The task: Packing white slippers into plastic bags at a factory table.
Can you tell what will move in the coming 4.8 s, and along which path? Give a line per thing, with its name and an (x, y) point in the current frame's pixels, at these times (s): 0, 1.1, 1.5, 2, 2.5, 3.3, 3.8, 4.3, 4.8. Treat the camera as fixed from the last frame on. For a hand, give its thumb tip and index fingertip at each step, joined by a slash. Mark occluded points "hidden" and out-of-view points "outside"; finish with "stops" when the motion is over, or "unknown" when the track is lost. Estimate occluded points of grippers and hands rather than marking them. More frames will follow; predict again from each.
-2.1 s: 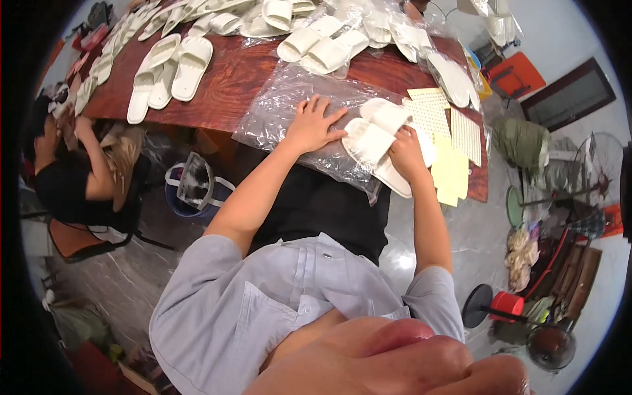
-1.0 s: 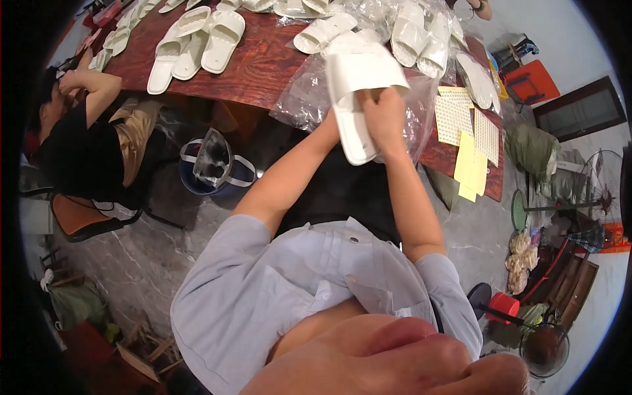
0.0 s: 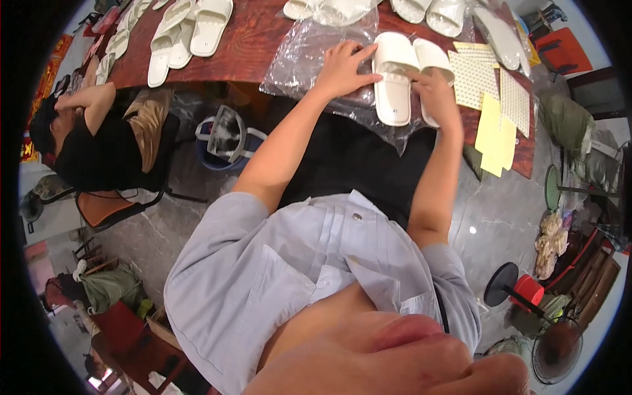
pair of white slippers: (412, 79) (414, 77) (413, 78) (414, 78) (414, 78) (412, 82) (415, 79) (434, 22) (208, 44)
clear plastic bag: (326, 74) (326, 74) (326, 74) (326, 74) (326, 74) (326, 74) (326, 74) (326, 74) (340, 89)
left hand: (380, 80)/(376, 49) (381, 80)/(378, 48) (382, 83)/(376, 51) (382, 83)/(378, 50) (382, 82)/(379, 50) (421, 81)/(434, 53) (423, 69)/(432, 53) (438, 10)/outside (197, 3)/outside
right hand: (418, 86)/(414, 77) (435, 96)/(439, 93) (432, 96)/(438, 95) (441, 102)/(444, 102) (439, 113)/(445, 108) (436, 112)/(443, 107) (428, 110)/(426, 105) (404, 115)/(402, 101) (400, 101)/(406, 72)

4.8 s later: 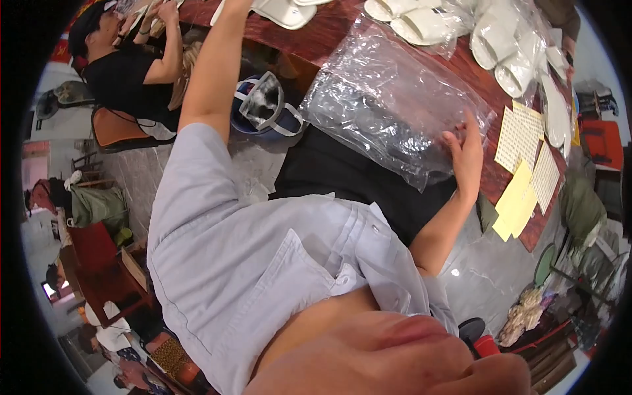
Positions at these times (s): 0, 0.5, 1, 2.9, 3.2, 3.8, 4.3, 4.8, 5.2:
pair of white slippers: (279, 9) (234, 2) outside hidden hidden hidden hidden hidden hidden
pair of white slippers: (417, 18) (417, 18) (417, 18) (455, 31) (390, 78) (387, 84) (387, 92) (378, 103) (380, 114)
clear plastic bag: (395, 104) (384, 97) (393, 98) (400, 95) hidden hidden hidden hidden hidden
clear plastic bag: (422, 21) (422, 21) (422, 21) (457, 35) (401, 81) (396, 87) (396, 88) (386, 104) (401, 107)
left hand: outside outside (415, 102)/(433, 84) (435, 141)/(456, 126) (454, 146)/(476, 124) (439, 144)/(446, 112) (413, 153)/(426, 123) (346, 21)/(351, 0) (389, 42)/(392, 19)
right hand: (444, 136)/(461, 111) (437, 118)/(453, 96) (442, 109)/(458, 89) (498, 64)/(501, 54) (400, 94)/(400, 88) (469, 90)/(477, 78) (450, 108)/(463, 100) (451, 109)/(465, 102) (455, 106)/(462, 106)

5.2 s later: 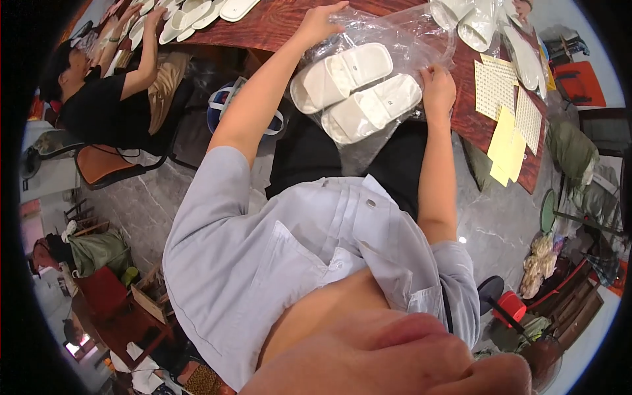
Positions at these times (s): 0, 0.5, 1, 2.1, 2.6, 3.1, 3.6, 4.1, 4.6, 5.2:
pair of white slippers: (355, 93) (390, 69) (386, 66) (406, 52) (403, 55) (402, 57) (403, 57) (402, 56) (401, 55) (410, 56)
clear plastic bag: (373, 81) (393, 60) (396, 55) (399, 50) (402, 54) (406, 58) (408, 57) (405, 55) stops
left hand: (350, 24)/(348, 3) outside (353, 44)/(343, 33) (337, 54)/(336, 44) (353, 30)/(348, 23) (354, 62)/(355, 38) (356, 61)/(356, 38) (355, 57)/(355, 39) (351, 52)/(356, 39) (346, 21)/(349, 6)
right hand: (424, 71)/(432, 69) (453, 51)/(457, 51) (420, 35)/outside (445, 29)/(447, 18) (463, 69)/(452, 74) (465, 77)/(461, 66) (476, 69)/(464, 64) (506, 77)/(486, 58) (401, 61)/(393, 46) (417, 60)/(409, 52)

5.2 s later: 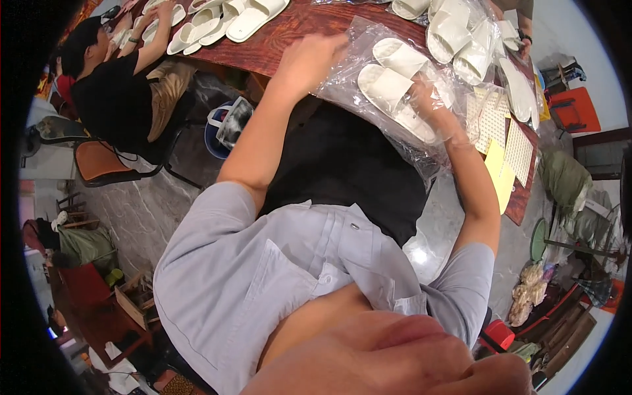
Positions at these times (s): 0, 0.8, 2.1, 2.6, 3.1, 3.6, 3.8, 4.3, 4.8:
pair of white slippers: (405, 89) (418, 112) (347, 113) (428, 87) (424, 89) stops
clear plastic bag: (395, 87) (391, 75) (394, 61) (350, 70) (358, 72) stops
left hand: (344, 52)/(348, 37) (352, 19)/(348, 16) (408, 106)/(416, 79) (402, 96)/(402, 73) (395, 73)/(392, 59) (400, 79)/(392, 65) (399, 79)/(391, 67) (394, 77)/(387, 66) (394, 75)/(386, 65)
right hand: (412, 93)/(404, 84) (424, 118)/(422, 111) (369, 115)/(357, 100) (426, 86)/(427, 81) (439, 101)/(436, 94) (415, 113)/(417, 109) (414, 113)/(417, 110) (410, 112)/(414, 108) (410, 108)/(415, 106)

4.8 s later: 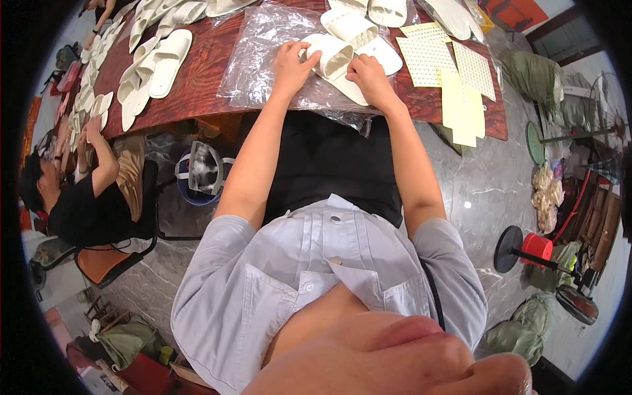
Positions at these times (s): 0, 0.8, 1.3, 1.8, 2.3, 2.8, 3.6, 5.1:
pair of white slippers: (349, 54) (351, 54) (352, 54) (350, 57) (350, 57) (329, 34) (157, 56) (147, 78)
pair of white slippers: (380, 9) (380, 9) (380, 9) (380, 9) (380, 9) (380, 9) (380, 9) outside
clear plastic bag: (382, 10) (382, 10) (382, 10) (382, 10) (382, 10) (382, 10) (382, 10) outside
left hand: (319, 54)/(308, 48) (324, 55)/(311, 46) (324, 54)/(311, 41) (363, 45)/(356, 22) (359, 44)/(357, 24) (338, 21)/(337, 3) (155, 27)/(149, 20) (360, 97)/(377, 77)
right hand: (348, 77)/(351, 73) (368, 83)/(369, 76) (376, 47)/(380, 45) (384, 46)/(384, 45) (389, 60)/(394, 53) (380, 77)/(382, 68) (366, 84)/(369, 78) outside

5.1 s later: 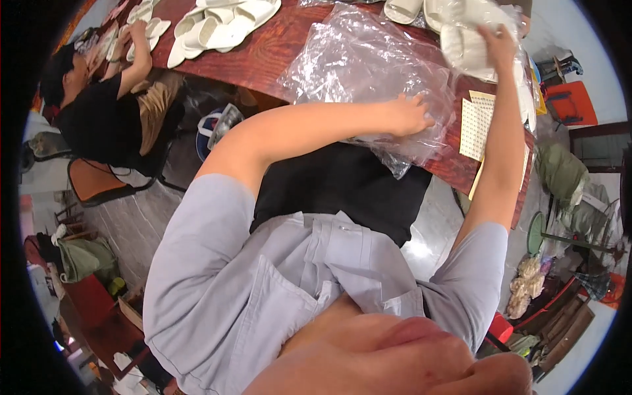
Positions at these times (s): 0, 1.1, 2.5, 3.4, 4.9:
pair of white slippers: (472, 41) (380, 81) (440, 122) (509, 100) (420, 92)
clear plastic bag: (476, 39) (388, 89) (380, 101) (379, 97) (359, 86)
left hand: (411, 138)/(434, 126) (429, 192)/(452, 181) (355, 64)/(357, 51) (418, 106)/(424, 86) (380, 66)/(388, 68)
right hand: (486, 30)/(504, 29) (486, 80)/(487, 71) (447, 122)/(440, 108) (526, 114)/(524, 107) (446, 99)/(438, 88)

